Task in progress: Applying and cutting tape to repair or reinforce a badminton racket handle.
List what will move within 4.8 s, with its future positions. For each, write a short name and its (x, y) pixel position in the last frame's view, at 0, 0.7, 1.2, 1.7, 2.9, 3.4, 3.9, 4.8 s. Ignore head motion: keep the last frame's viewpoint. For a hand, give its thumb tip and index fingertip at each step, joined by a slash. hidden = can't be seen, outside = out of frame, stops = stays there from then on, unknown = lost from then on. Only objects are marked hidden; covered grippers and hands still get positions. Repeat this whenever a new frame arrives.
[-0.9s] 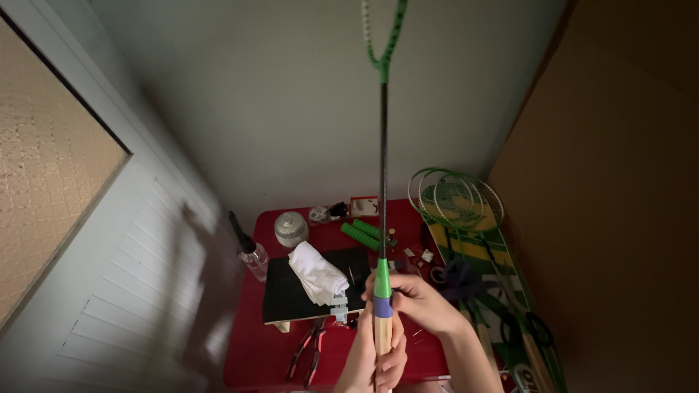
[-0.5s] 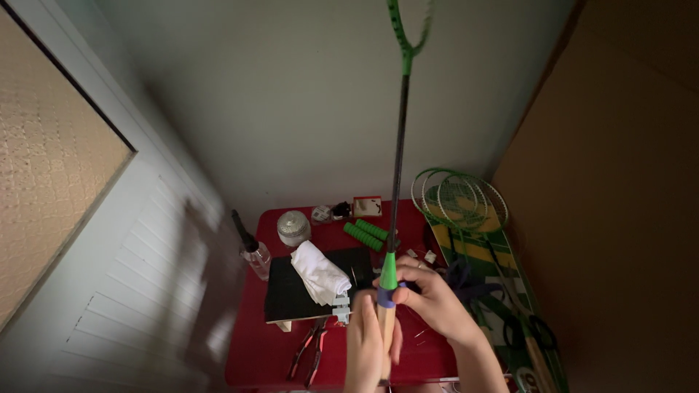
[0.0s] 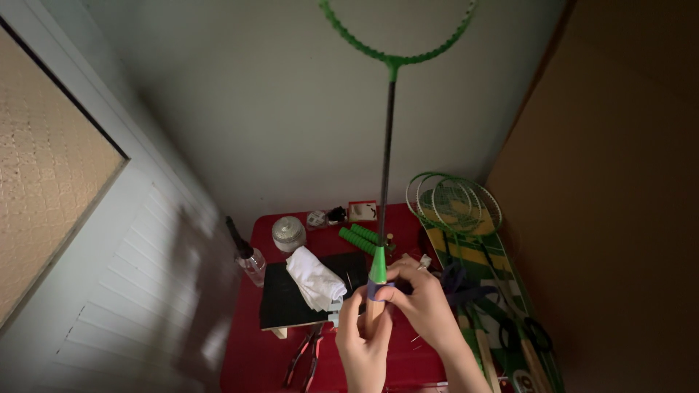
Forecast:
green badminton racket with wooden handle: (388, 155) (358, 158) (359, 156) (349, 154) (377, 157) (376, 150) (380, 146) (412, 140)
left hand: (387, 310)/(366, 286) (374, 309)/(358, 285) (376, 308)/(361, 287) (380, 318)/(385, 304) (387, 296)/(371, 290) (377, 302)/(369, 293) (381, 308)/(376, 305) (371, 297)/(378, 313)
right hand: (374, 292)/(384, 280) (382, 298)/(394, 296) (390, 285)/(399, 296) (386, 295)/(392, 298) (389, 288)/(399, 262) (390, 290)/(400, 267) (387, 293)/(399, 276) (370, 292)/(385, 272)

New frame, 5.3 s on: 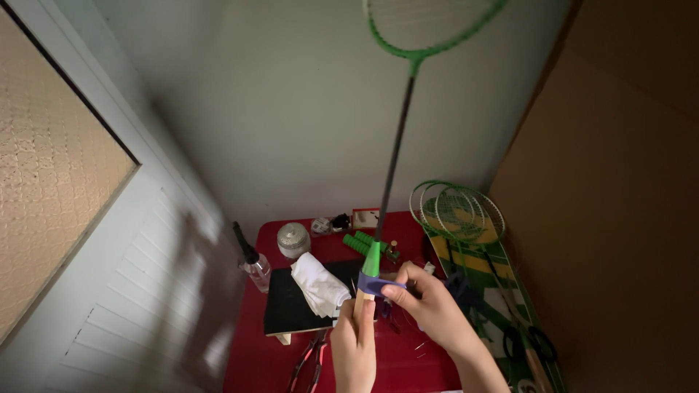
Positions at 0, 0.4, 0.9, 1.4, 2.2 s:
green badminton racket with wooden handle: (396, 151) (370, 147) (383, 149) (365, 147) (388, 157)
purple grip tape: (376, 285) (373, 287) (376, 298) (379, 291) (382, 301)
left hand: (367, 301)/(370, 315) (363, 298)/(379, 309) (358, 306)/(376, 338) (358, 301)/(389, 330) (369, 310)/(384, 346)

